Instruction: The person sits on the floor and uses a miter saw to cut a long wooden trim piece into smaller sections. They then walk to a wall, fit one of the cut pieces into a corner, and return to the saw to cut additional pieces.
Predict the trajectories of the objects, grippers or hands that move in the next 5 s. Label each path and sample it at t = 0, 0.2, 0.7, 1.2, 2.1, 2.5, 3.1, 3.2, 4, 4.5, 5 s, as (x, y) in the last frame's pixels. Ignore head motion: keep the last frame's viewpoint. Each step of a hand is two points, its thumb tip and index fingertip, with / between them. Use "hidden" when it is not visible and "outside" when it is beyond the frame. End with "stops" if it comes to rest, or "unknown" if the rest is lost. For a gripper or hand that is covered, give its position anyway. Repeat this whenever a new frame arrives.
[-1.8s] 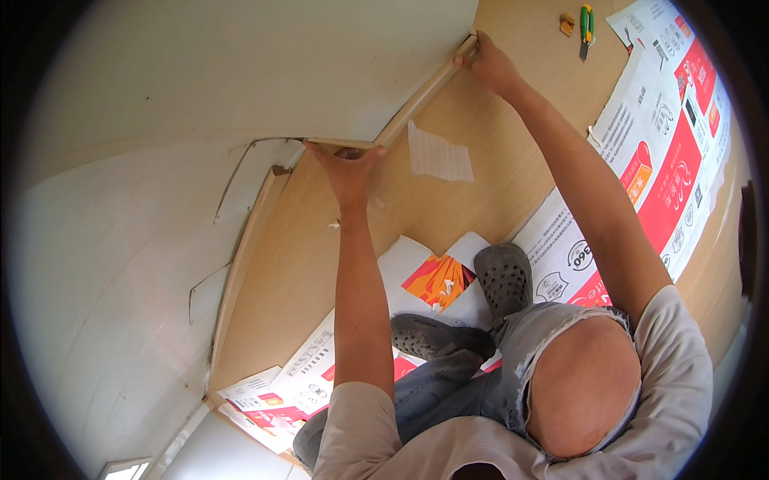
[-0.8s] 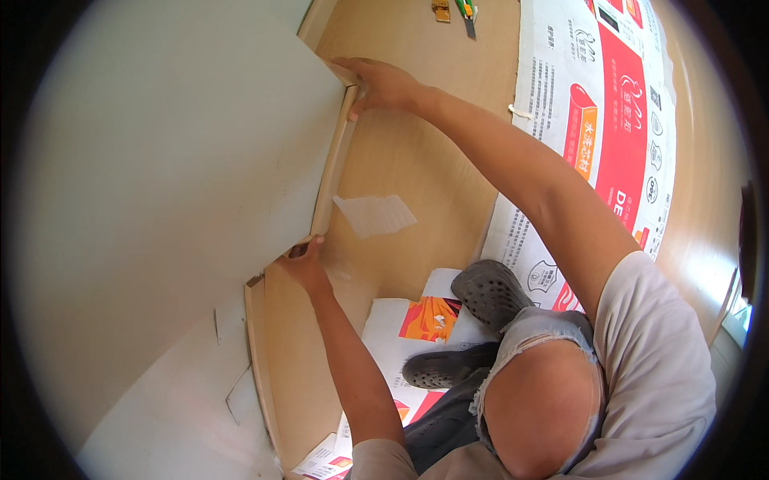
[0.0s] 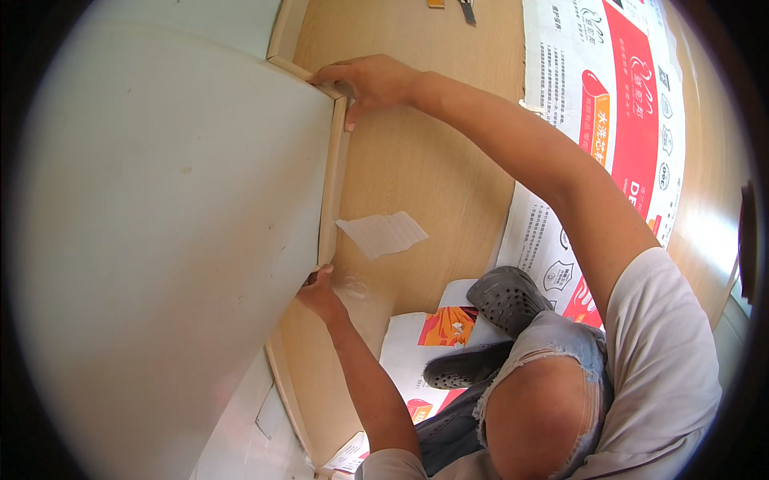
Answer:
short wooden trim piece: (333, 180) (334, 180) (335, 179) (337, 184) (335, 179) (338, 177) (486, 169) (561, 179) (649, 479) outside outside
left hand: (329, 264)/(301, 260) (329, 264)/(300, 260) (330, 259)/(294, 258) (337, 250)/(276, 275) (325, 249)/(287, 259) (322, 250)/(287, 256) (332, 322)/(322, 311) (342, 362)/(333, 350) outside/(603, 472) (626, 474)/(628, 468) (636, 448)/(639, 442)
right hand: (353, 123)/(314, 82) (354, 123)/(317, 82) (353, 118)/(321, 81) (358, 171)/(341, 173) (356, 163)/(335, 166) (356, 162)/(336, 163) (515, 147)/(513, 138) (587, 155)/(579, 141) unknown

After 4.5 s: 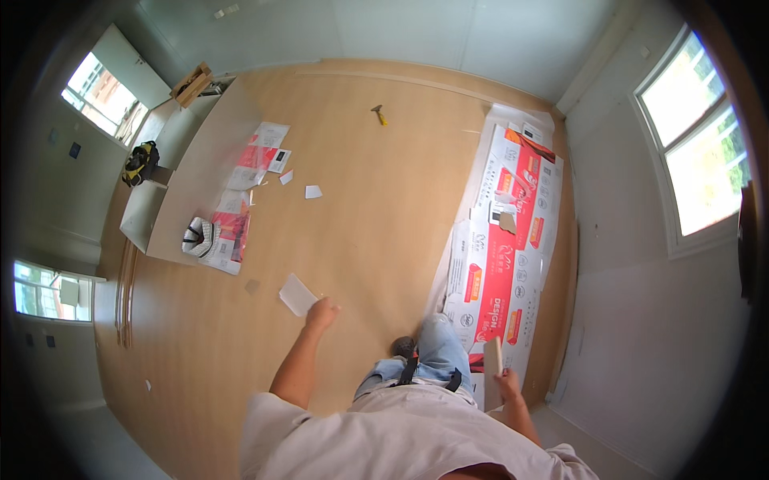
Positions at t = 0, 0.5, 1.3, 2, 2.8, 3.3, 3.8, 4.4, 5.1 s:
short wooden trim piece: (493, 372) (464, 243) (374, 118) (301, 24) (210, 42) (160, 72) (141, 87) (117, 112) (106, 113)
left hand: (338, 309)/(330, 305) (318, 308)/(319, 315) (244, 129)/(243, 130) (247, 64)/(246, 70) (196, 65)/(195, 71) (161, 69)/(158, 70) (141, 88)/(140, 89) (114, 114)/(114, 115) (104, 116)/(103, 117)
right hand: (492, 377)/(497, 375) (464, 240)/(471, 242) (377, 121)/(384, 122) (304, 22)/(307, 23) (211, 40)/(214, 40) (166, 66)/(167, 68) (143, 81)/(144, 82) (121, 88)/(122, 88) (137, 97)/(137, 96)

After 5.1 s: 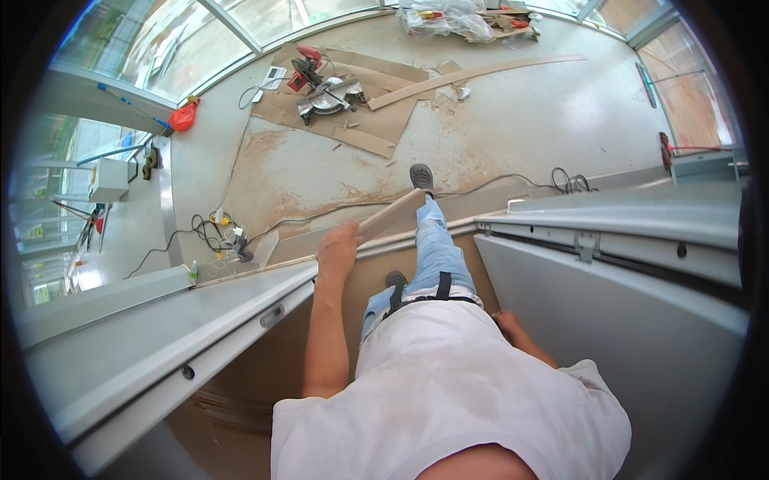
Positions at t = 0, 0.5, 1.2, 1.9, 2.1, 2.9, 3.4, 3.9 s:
short wooden trim piece: (380, 221) (343, 142) (300, 130) (342, 147) (343, 146) (338, 141) stops
long wooden trim board: (463, 76) (463, 76) (463, 76) (438, 97) (436, 95) (386, 120) (344, 137) (324, 137)
small red pencil: (512, 196) (487, 85) (425, 155) hidden hidden hidden hidden hidden
left hand: (360, 242)/(354, 233) (322, 158)/(319, 150) (290, 131)/(292, 127) (329, 145)/(330, 143) (331, 146)/(332, 144) (327, 143)/(328, 138) (327, 134)/(324, 131) (301, 139)/(300, 137)
right hand: (492, 318)/(494, 323) (483, 85)/(483, 92) (426, 150)/(431, 159) (399, 109)/(393, 101) (398, 108)/(392, 99) (384, 117)/(382, 112) (370, 116)/(371, 113) (392, 114)/(392, 109)

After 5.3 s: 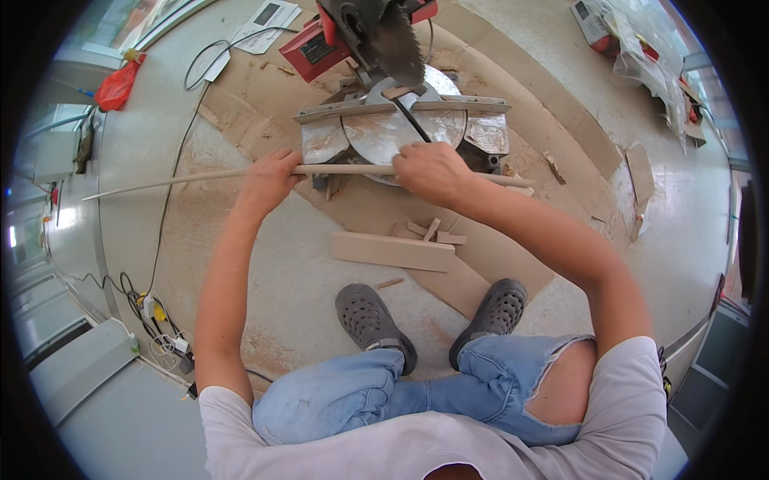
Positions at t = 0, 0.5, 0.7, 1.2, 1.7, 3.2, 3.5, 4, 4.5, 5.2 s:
long wooden trim board: (306, 169) (234, 138) (233, 134) (249, 136) (253, 131) (248, 136) (245, 136) (248, 135) (246, 134) (231, 140)
red and silver miter saw: (387, 74) (387, 74) (387, 74) (390, 100) (393, 129) (407, 90) (410, 92) (417, 95) (416, 97) (416, 103)
left hand: (291, 178)/(286, 169) (239, 143)/(232, 140) (276, 130)/(270, 121) (334, 117)/(329, 105) (340, 113)/(342, 103) (349, 120)/(348, 107) stops
right hand: (402, 181)/(408, 172) (469, 180)/(464, 172) (531, 23)/(531, 17) unknown

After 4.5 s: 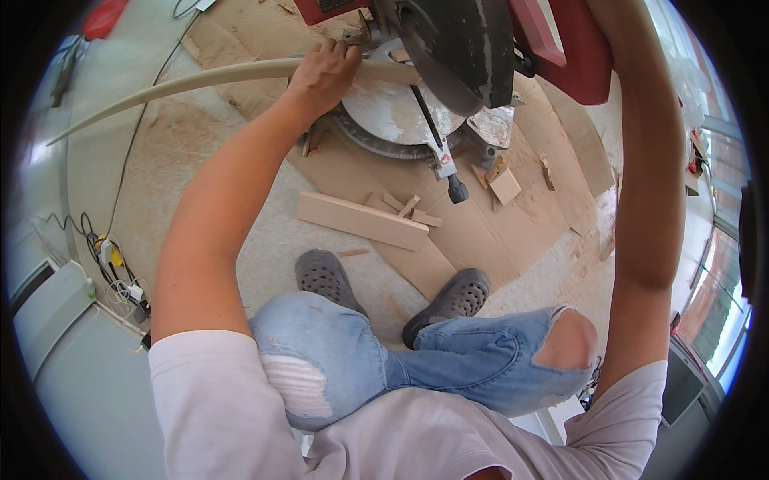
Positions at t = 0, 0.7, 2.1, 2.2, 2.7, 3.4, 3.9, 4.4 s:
long wooden trim board: (228, 73) (210, 78) (226, 76) (228, 73) (224, 75) (222, 78) (217, 76) (228, 90)
red and silver miter saw: (439, 70) (435, 75) (413, 56) stops
left hand: (342, 71)/(346, 57) (345, 70)/(348, 60) (341, 75)/(340, 60) (349, 74)/(348, 57) (347, 72)/(347, 55) (347, 72)/(345, 59) (341, 74)/(340, 58) (329, 84)/(331, 72)
right hand: outside (554, 69)/(562, 39) (608, 20)/(589, 17) (552, 122)/(544, 119) (443, 194)/(458, 182) (452, 194)/(463, 172) (488, 193)/(481, 192) (496, 166)/(485, 174)

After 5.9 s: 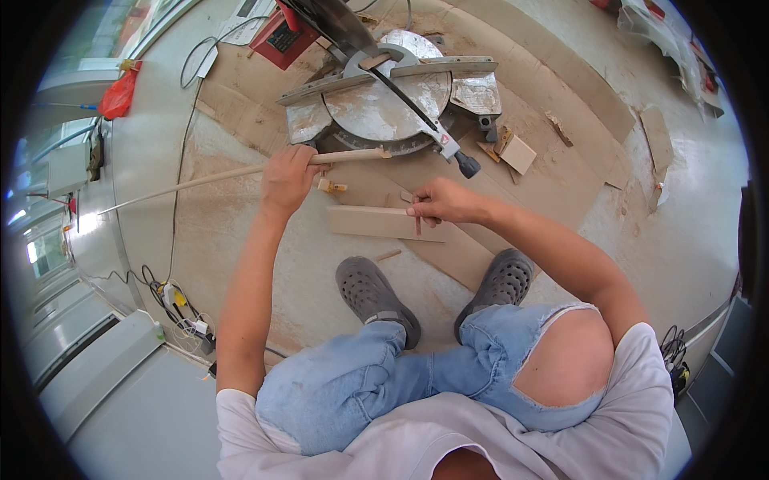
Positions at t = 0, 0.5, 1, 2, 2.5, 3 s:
short wooden trim piece: (384, 223) (385, 226) (393, 252) (439, 244) (420, 287) (420, 252)
long wooden trim board: (246, 170) (271, 179) (277, 205) (270, 243) (283, 268) (300, 244)
left hand: (322, 166)/(315, 157) (374, 179)/(358, 169) (384, 215)/(373, 204) (377, 269)/(380, 252) (401, 307)/(404, 296) (413, 267)/(414, 260)
right hand: (414, 210)/(421, 213) (434, 236)/(431, 228) (447, 261)/(454, 247) (453, 202)/(448, 192) (388, 268)/(387, 266) (406, 242)/(396, 240)

